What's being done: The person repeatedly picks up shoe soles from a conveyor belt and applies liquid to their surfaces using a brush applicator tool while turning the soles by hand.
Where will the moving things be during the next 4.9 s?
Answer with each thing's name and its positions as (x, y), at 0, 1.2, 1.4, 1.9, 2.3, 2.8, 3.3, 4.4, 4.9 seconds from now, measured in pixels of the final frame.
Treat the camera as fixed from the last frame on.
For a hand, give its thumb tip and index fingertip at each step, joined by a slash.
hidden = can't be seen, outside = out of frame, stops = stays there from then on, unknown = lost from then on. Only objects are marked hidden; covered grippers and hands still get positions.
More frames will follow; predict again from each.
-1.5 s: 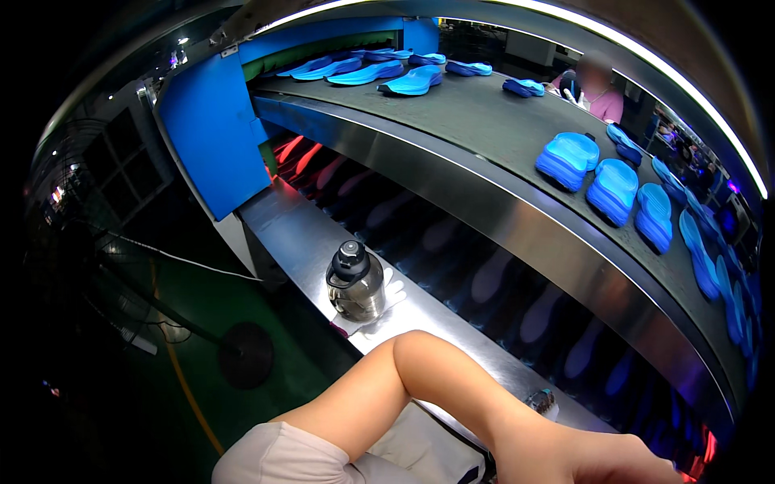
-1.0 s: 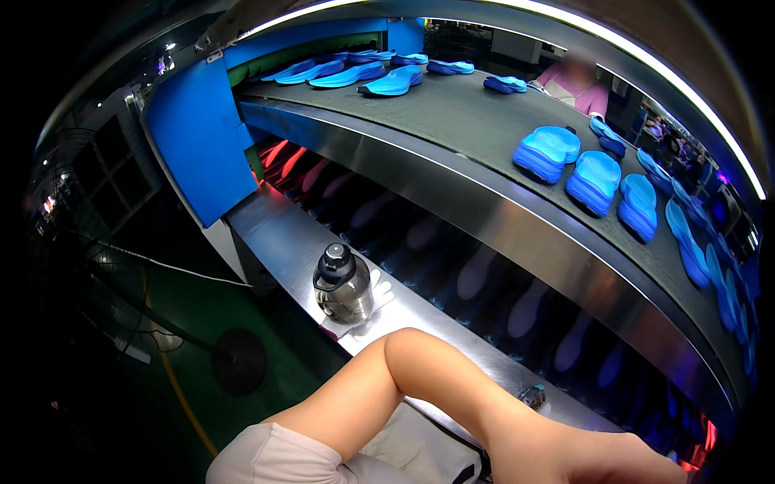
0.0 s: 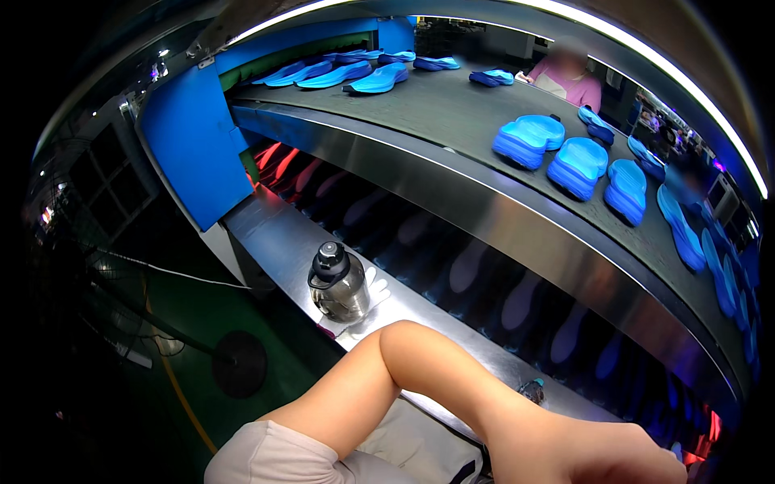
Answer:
blue shoe sole: (528, 140) (618, 189) (582, 214) (498, 373) (516, 392) (496, 372) (521, 381) (540, 365) (536, 346)
black brush applicator with tube: hidden (549, 440) (552, 437) (547, 433) (563, 384) (508, 434) (535, 386) (556, 407) (551, 437)
left hand: outside (595, 192)/(584, 181) (506, 177)/(517, 167) (484, 381)/(497, 378) (487, 349)/(534, 386) (470, 329)/(512, 365) (492, 340)/(522, 375) (499, 324)/(543, 350) (483, 307)/(550, 340)
right hand: outside (550, 438)/(552, 430) (549, 434)/(554, 426) (546, 437)/(554, 423) (563, 382)/(564, 373) (500, 433)/(502, 423) (523, 384)/(522, 376) (550, 411)/(553, 399) (534, 442)/(544, 427)

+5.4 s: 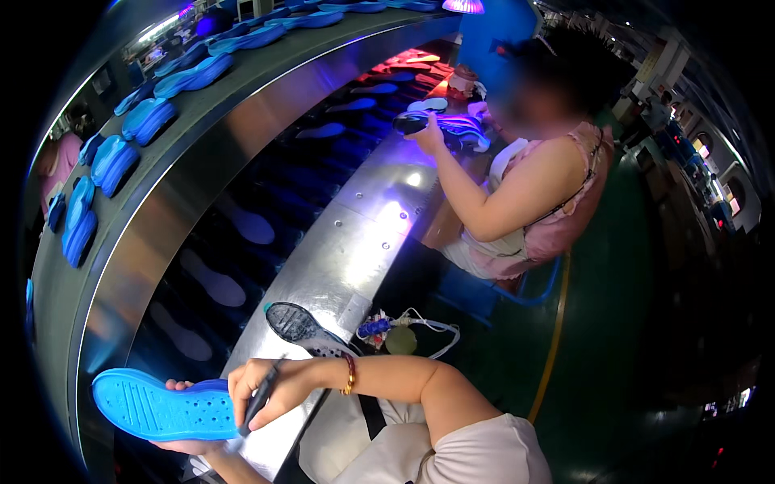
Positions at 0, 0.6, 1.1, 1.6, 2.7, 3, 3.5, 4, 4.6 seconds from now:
blue shoe sole: (170, 408) (161, 416) (151, 398) (229, 389) (203, 417) (212, 407) (183, 422) (139, 379) (133, 367)
black brush applicator with tube: (260, 397) (272, 396) (261, 394) (295, 426) (269, 389) (300, 441) (265, 401) (266, 422) (247, 409)
left hand: (149, 432)/(162, 378) (144, 449)/(145, 388) (141, 439)/(157, 364) (213, 409)/(240, 378) (168, 428)/(181, 372) (177, 420)/(194, 370) (149, 442)/(155, 377) (171, 435)/(177, 388) (143, 415)/(151, 370)
right hand: (263, 430)/(246, 425) (270, 424)/(253, 421) (269, 397)/(255, 389) (305, 434)/(285, 435) (271, 396)/(254, 390) (293, 440)/(282, 442) (269, 413)/(252, 410) (273, 429)/(253, 422) (253, 419)/(231, 415)

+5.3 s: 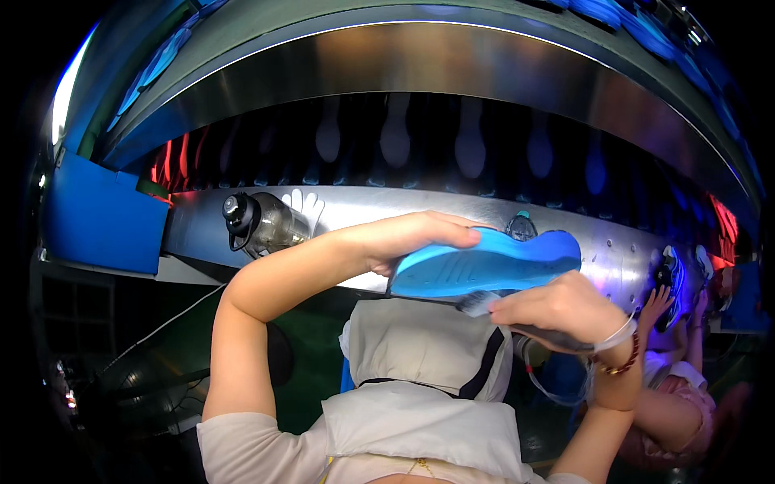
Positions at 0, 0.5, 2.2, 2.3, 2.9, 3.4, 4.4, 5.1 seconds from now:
blue shoe sole: (487, 264) (501, 217) (184, 27) stops
blue shoe sole: outside outside outside outside outside outside outside (597, 5)
black brush applicator with tube: (528, 324) (540, 248) (529, 271) (530, 271) (535, 273) (534, 271) (551, 270) (565, 286)
left hand: (480, 235)/(496, 239) (455, 199)/(489, 211) (289, 27)/(300, 12) (290, 27)/(301, 13) (295, 24)/(308, 10) (303, 20)/(308, 15) outside outside
right hand: (527, 322)/(511, 317) (542, 246)/(536, 227) (536, 272)/(529, 264) (537, 272)/(529, 264) (541, 271)/(532, 263) (540, 272)/(533, 264) (555, 270)/(548, 261) (569, 279)/(563, 271)

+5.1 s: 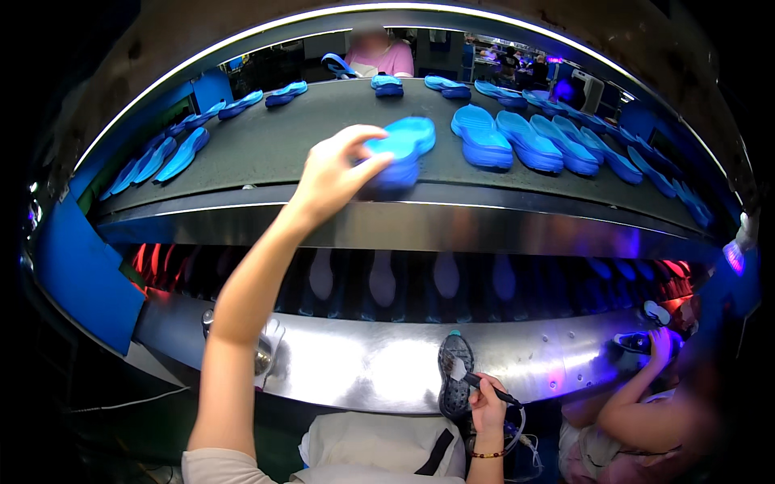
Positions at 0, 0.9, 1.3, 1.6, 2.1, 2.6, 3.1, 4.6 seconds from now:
blue shoe sole: (398, 152) (382, 378) (378, 383) (391, 354) (416, 350) (402, 347) (414, 343) hidden
black brush applicator with tube: (482, 385) (486, 367) (482, 368) (467, 369) (446, 313) (454, 352) (447, 372) (444, 381)
left hand: (377, 154)/(373, 144) (376, 387)/(399, 382) (371, 394)/(393, 386) (339, 333)/(404, 340) (370, 324)/(428, 325) (355, 317)/(417, 324) (361, 311)/(424, 314) unknown
right hand: (484, 378)/(478, 372) (487, 362)/(481, 358) (481, 364)/(479, 356) (467, 376)/(465, 358) (429, 312)/(430, 302) (441, 358)/(437, 344) (435, 380)/(429, 363) (430, 384)/(431, 372)

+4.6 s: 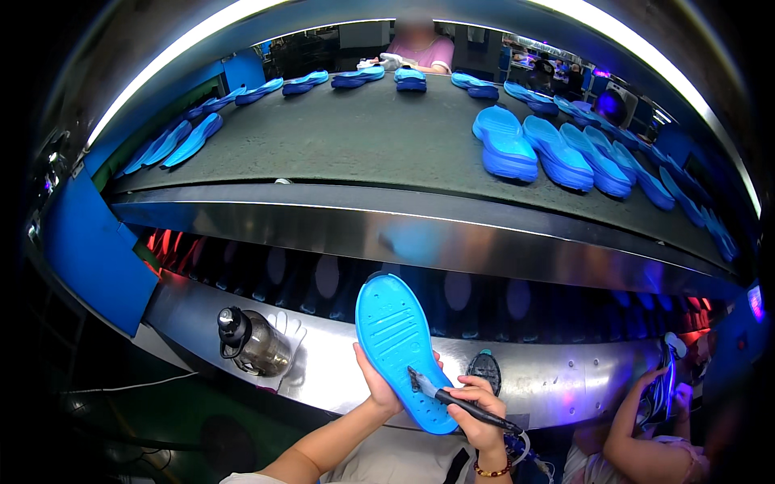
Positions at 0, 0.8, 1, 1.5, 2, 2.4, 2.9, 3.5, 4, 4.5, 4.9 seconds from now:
blue shoe sole: hidden (403, 348) (406, 347) (410, 345) (415, 322) (396, 297) (400, 304) (396, 302) (495, 291) (501, 372) (475, 373)
black brush applicator with tube: (463, 404) (465, 402) (466, 401) (471, 396) (484, 405) (492, 432) (485, 417) (483, 420) (488, 430) (506, 436) (525, 414)
right hand: (448, 406)/(450, 394) (447, 407)/(452, 393) (450, 406)/(454, 391) (455, 403)/(459, 388) (471, 417)/(474, 402) (477, 430)/(475, 417) (469, 425)/(470, 411) (471, 426)/(472, 410) (476, 433)/(473, 413) (498, 440)/(490, 431) (510, 426)/(504, 415)

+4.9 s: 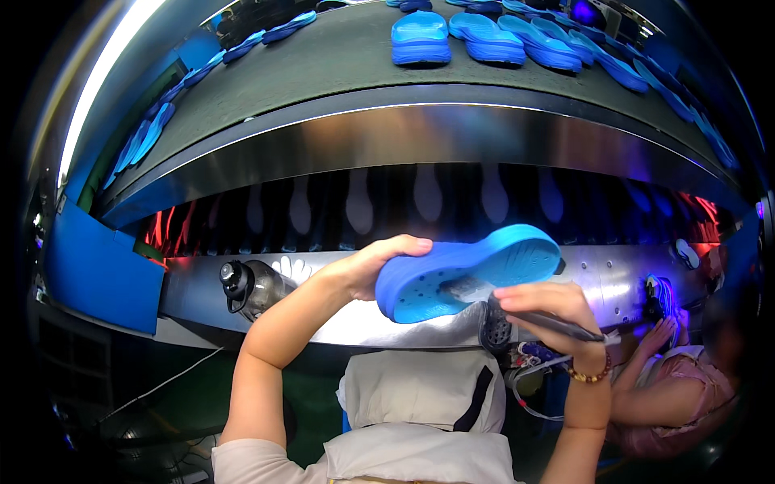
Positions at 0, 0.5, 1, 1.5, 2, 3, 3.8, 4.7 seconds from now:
blue shoe sole: (467, 273) (416, 259) (406, 257) (394, 268) (376, 221) (465, 165) (480, 301) (474, 272)
black brush applicator with tube: (526, 312) (520, 351) (455, 344) (483, 323) (502, 349) (516, 303) (505, 356) (547, 272)
left hand: (428, 245)/(453, 265) (355, 227)/(405, 232) (351, 230)/(421, 222) (331, 239)/(403, 210) (292, 201)/(385, 157) (379, 208)/(440, 187) (476, 266)/(483, 283) (440, 259)/(463, 264)
right hand: (512, 328)/(502, 315) (499, 350)/(497, 335) (449, 334)/(446, 325) (451, 340)/(447, 324) (484, 350)/(480, 336) (496, 319)/(500, 299) (505, 357)/(492, 352) (539, 274)/(532, 260)

